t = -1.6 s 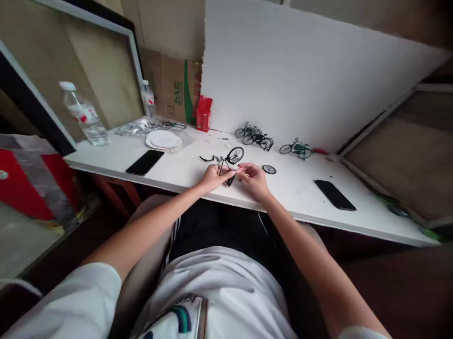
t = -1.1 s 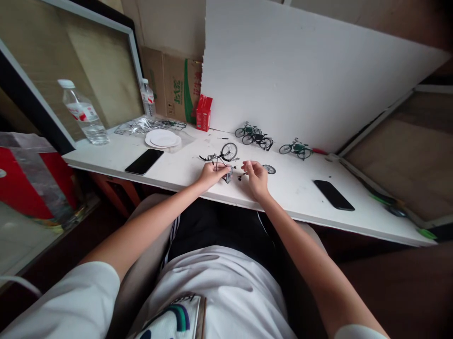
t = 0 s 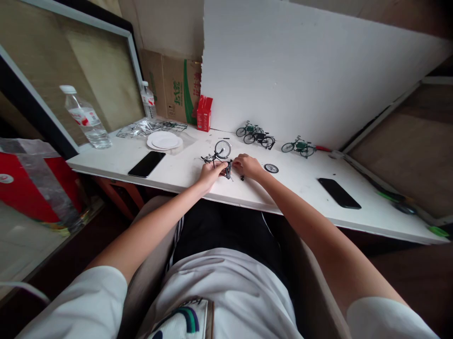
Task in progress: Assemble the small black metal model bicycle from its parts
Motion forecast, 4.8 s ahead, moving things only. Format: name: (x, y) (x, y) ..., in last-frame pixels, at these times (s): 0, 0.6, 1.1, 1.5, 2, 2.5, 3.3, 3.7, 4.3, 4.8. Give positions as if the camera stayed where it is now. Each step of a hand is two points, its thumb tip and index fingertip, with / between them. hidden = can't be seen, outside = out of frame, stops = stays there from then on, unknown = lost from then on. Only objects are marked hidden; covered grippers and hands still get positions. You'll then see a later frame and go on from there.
right hand: (235, 164)/(233, 166) (236, 168)/(237, 169) stops

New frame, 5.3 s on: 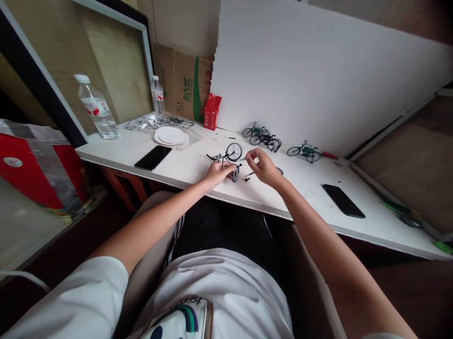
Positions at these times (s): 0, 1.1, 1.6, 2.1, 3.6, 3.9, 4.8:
small black screwdriver: (249, 174) hidden hidden hidden (253, 174) (255, 165) (246, 170)
right hand: (247, 156)/(246, 158) (240, 167)/(238, 169) (238, 169)/(236, 170) (237, 169)/(237, 169) (257, 173)/(253, 173) (261, 167)/(258, 166) (255, 169)/(249, 169)

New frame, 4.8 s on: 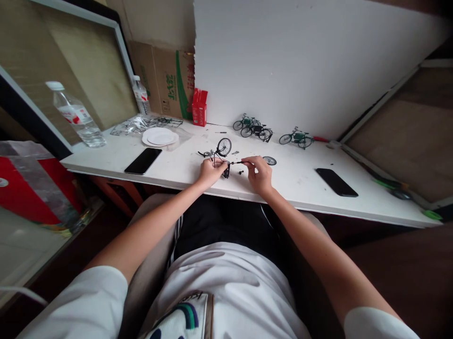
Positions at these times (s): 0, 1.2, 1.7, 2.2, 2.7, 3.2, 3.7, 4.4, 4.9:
right hand: (247, 161)/(241, 161) (246, 162)/(241, 163) (245, 165)/(239, 165) (239, 166)/(243, 172) (238, 166)/(240, 168) (238, 166)/(241, 170) (237, 167)/(239, 166) (238, 166)/(240, 166) (236, 169)/(237, 168)

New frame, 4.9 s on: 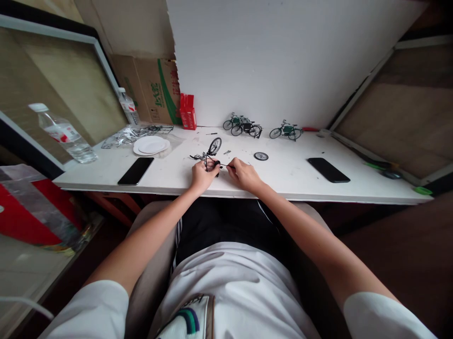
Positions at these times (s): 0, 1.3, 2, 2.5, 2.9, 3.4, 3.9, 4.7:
small black screwdriver: (226, 166) (225, 167) (233, 160) (234, 167) stops
right hand: (228, 168)/(229, 168) (227, 168)/(229, 168) (235, 160)/(235, 163) (235, 164)/(237, 167) (228, 165)/(227, 164) stops

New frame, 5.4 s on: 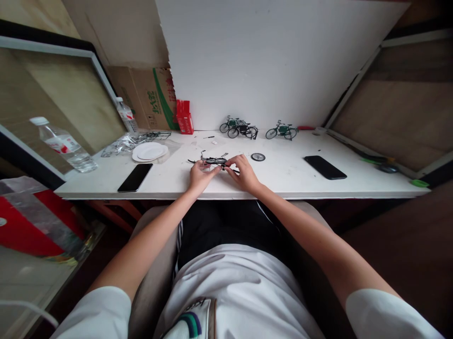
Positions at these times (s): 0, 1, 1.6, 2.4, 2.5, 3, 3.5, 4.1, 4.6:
partly assembled black model bicycle: (214, 163) (214, 163) (219, 161) (219, 161) (219, 161) (219, 162) (219, 161) (216, 158) (207, 155)
left hand: (220, 167)/(211, 164) (222, 168)/(220, 168) (222, 168)/(221, 166) (223, 170)/(221, 166) (223, 170)/(221, 166) (225, 171)/(222, 166) (224, 170)/(221, 165) (221, 165)/(218, 161) (210, 159)/(209, 158)
right hand: (225, 168)/(226, 166) (225, 172)/(223, 169) (227, 171)/(224, 169) (225, 174)/(221, 171) (225, 175)/(221, 171) (226, 175)/(223, 167) (225, 176)/(225, 166) (224, 176)/(224, 173) (236, 162)/(234, 159)

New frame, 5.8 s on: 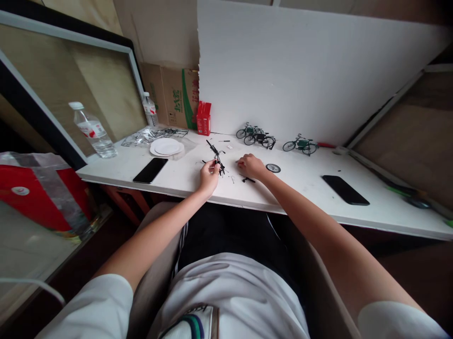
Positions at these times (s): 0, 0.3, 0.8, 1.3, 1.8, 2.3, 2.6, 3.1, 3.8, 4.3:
partly assembled black model bicycle: (217, 158) (218, 157) (220, 157) (225, 157) (227, 158) (229, 159) (230, 159) (229, 159) (229, 159) (221, 158)
left hand: (221, 162)/(220, 160) (222, 163)/(219, 160) (225, 165)/(221, 162) (229, 168)/(224, 162) (229, 168)/(225, 162) (230, 168)/(226, 161) (231, 169)/(227, 162) (230, 168)/(226, 162) (229, 168)/(226, 163) (223, 165)/(220, 161)
right hand: (240, 164)/(238, 166) (241, 168)/(239, 169) (271, 161)/(263, 159) (261, 171)/(261, 173) (257, 175)/(260, 175) (261, 171)/(260, 173) (264, 171)/(261, 174) (263, 171)/(260, 176) (261, 170)/(259, 173) (251, 175)/(243, 172)

